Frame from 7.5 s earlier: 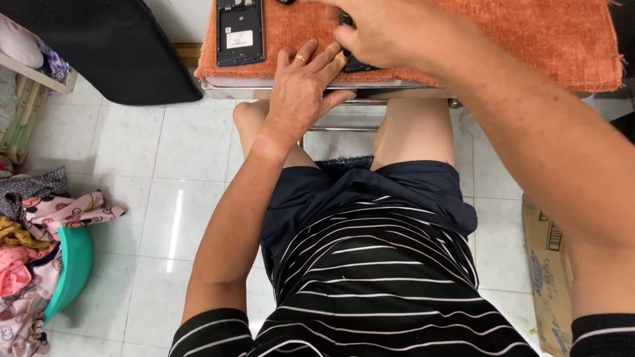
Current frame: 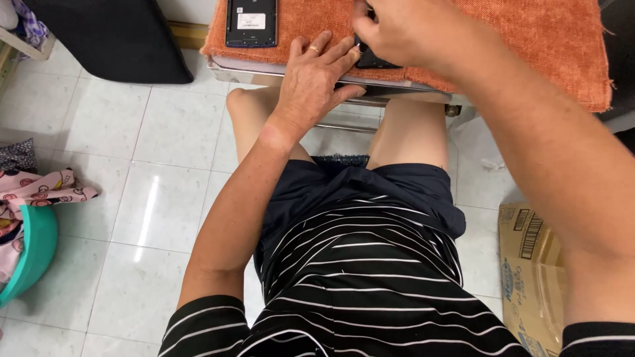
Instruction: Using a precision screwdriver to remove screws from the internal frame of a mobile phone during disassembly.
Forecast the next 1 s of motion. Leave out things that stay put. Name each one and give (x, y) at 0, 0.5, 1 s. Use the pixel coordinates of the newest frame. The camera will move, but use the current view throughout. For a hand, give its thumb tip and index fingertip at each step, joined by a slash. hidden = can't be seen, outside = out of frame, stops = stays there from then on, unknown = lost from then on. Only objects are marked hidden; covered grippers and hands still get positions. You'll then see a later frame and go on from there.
right hand: (369, 23)/(353, 27) (365, 24)/(362, 26) (367, 16)/(381, 19)

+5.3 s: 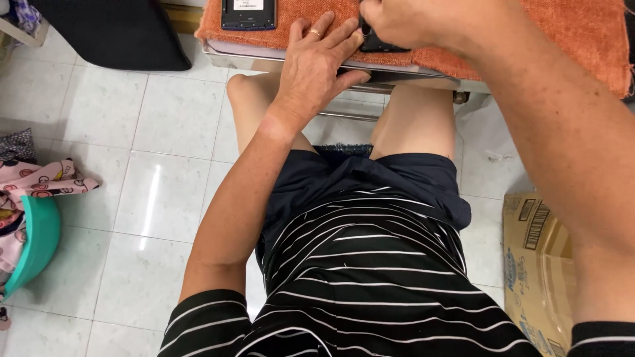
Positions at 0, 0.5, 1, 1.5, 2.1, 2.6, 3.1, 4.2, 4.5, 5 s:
left hand: (368, 74)/(360, 34) (367, 74)/(359, 35) (367, 75)/(359, 33) (366, 74)/(358, 35) (386, 60)/(366, 23) (418, 22)/outside (412, 12)/outside (420, 30)/outside stops

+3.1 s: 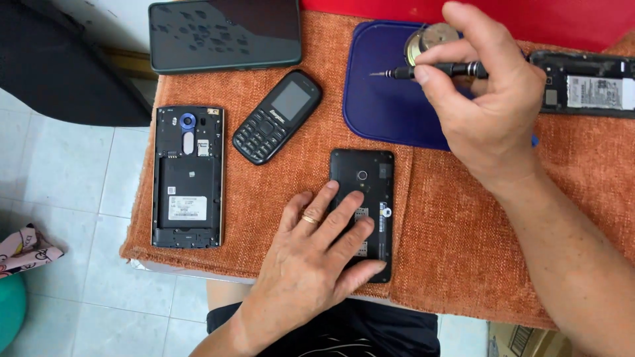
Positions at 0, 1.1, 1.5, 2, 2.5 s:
black and silver precision screwdriver: (437, 70) (468, 152) stops
left hand: (385, 264)/(369, 226) (395, 283)/(382, 208) stops
right hand: (425, 62)/(449, 7) (467, 144)/(492, 108) (462, 144)/(486, 108) (460, 143)/(485, 108) (462, 143)/(484, 114)

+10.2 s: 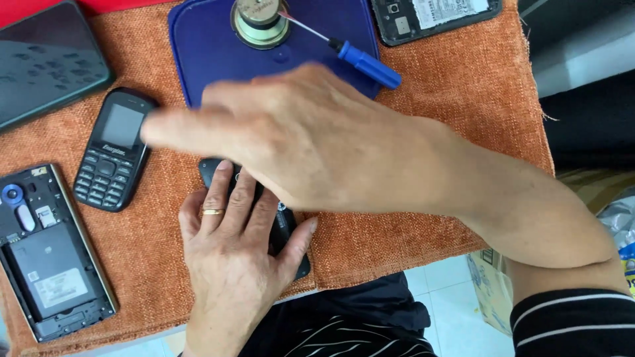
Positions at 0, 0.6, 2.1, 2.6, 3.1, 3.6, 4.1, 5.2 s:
black and silver precision screwdriver: hidden hidden (267, 131) (266, 129) (264, 128) (258, 122) (272, 128) (257, 143)
right hand: (227, 126)/(159, 129) (225, 140)/(176, 147) (235, 110)/(200, 76) (291, 110)/(265, 70) (237, 133)/(191, 107) (256, 128)/(170, 71) (272, 135)/(203, 94) (264, 143)/(197, 132)

